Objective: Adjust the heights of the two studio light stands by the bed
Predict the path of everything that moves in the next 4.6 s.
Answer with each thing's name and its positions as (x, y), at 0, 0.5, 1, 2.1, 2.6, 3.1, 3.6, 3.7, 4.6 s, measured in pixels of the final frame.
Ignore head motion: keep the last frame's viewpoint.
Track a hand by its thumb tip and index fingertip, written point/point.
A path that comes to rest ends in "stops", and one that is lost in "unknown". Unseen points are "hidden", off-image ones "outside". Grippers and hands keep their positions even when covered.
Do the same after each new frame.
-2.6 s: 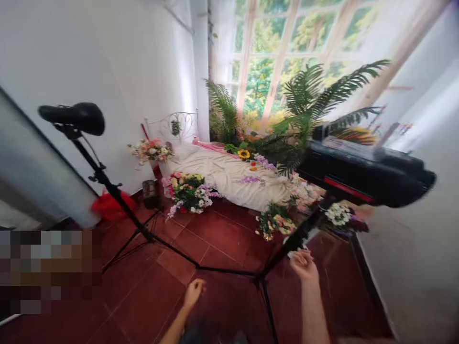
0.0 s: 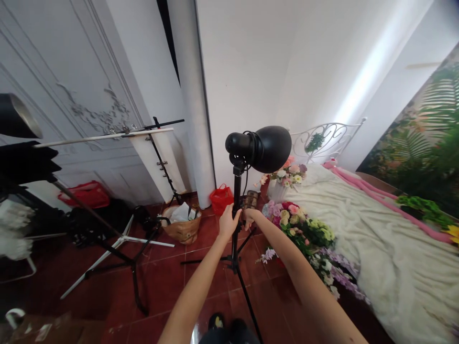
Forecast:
black light stand with round reflector lamp: (237, 191) (238, 191) (239, 190) (240, 191) (240, 193) (241, 189) (246, 165) (244, 169) (244, 174)
left hand: (240, 211)/(237, 203) (239, 210)/(235, 203) (238, 210)/(235, 202) (238, 210)/(235, 202) (231, 227)/(231, 216) unknown
right hand: (238, 214)/(243, 216) (247, 225)/(243, 220) (244, 224)/(242, 222) (246, 231)/(241, 219) (230, 222)/(238, 208) (228, 206)/(231, 206) (227, 180)/(231, 181) (227, 183)/(231, 184) (243, 218)/(242, 220)

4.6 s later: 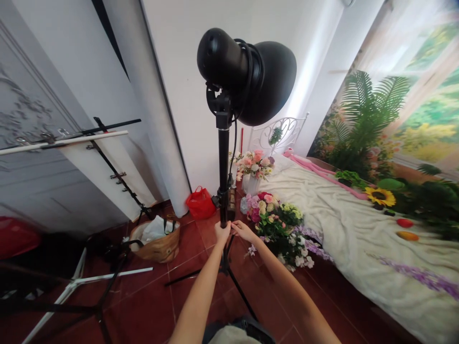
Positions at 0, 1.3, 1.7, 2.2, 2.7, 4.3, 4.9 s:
left hand: (230, 222)/(229, 226) (231, 222)/(229, 226) (231, 223)/(230, 226) (231, 223)/(230, 227) (232, 223)/(230, 227) (232, 222)/(230, 227) (230, 250)/(227, 250)

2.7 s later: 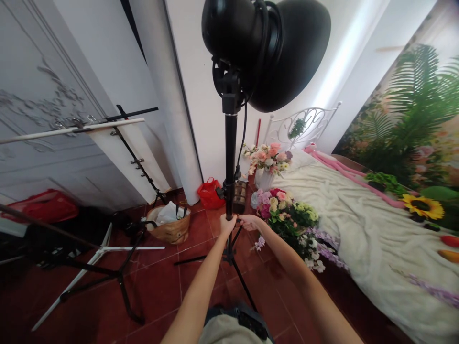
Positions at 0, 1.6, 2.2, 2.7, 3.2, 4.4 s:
left hand: (236, 216)/(235, 219) (237, 215)/(234, 220) (232, 242)/(230, 241) unknown

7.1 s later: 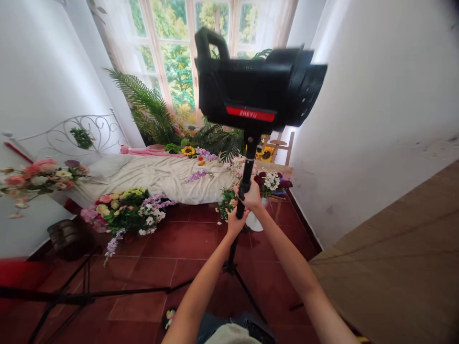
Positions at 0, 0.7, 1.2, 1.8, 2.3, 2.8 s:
right hand: (235, 189)/(240, 184) (236, 181)/(241, 175) (252, 196)/(253, 193) (249, 230)/(248, 239) (247, 233)/(248, 235) unknown

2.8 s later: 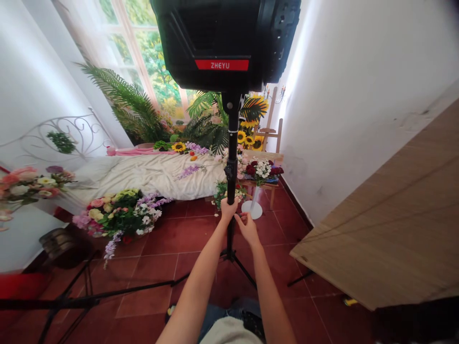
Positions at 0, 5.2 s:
black light stand with round reflector lamp: (36, 305) outside
left hand: (238, 197)/(236, 204) outside

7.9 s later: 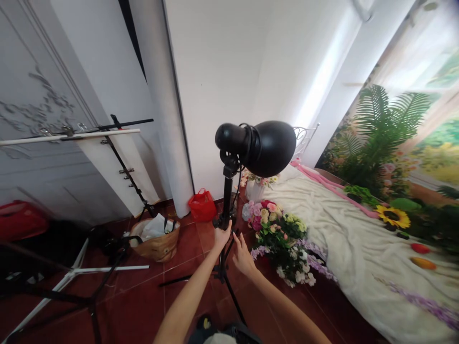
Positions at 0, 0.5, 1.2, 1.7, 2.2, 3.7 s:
right hand: (238, 256)/(235, 235) (236, 240)/(231, 229) (234, 234)/(233, 236) (232, 229)/(236, 237) stops

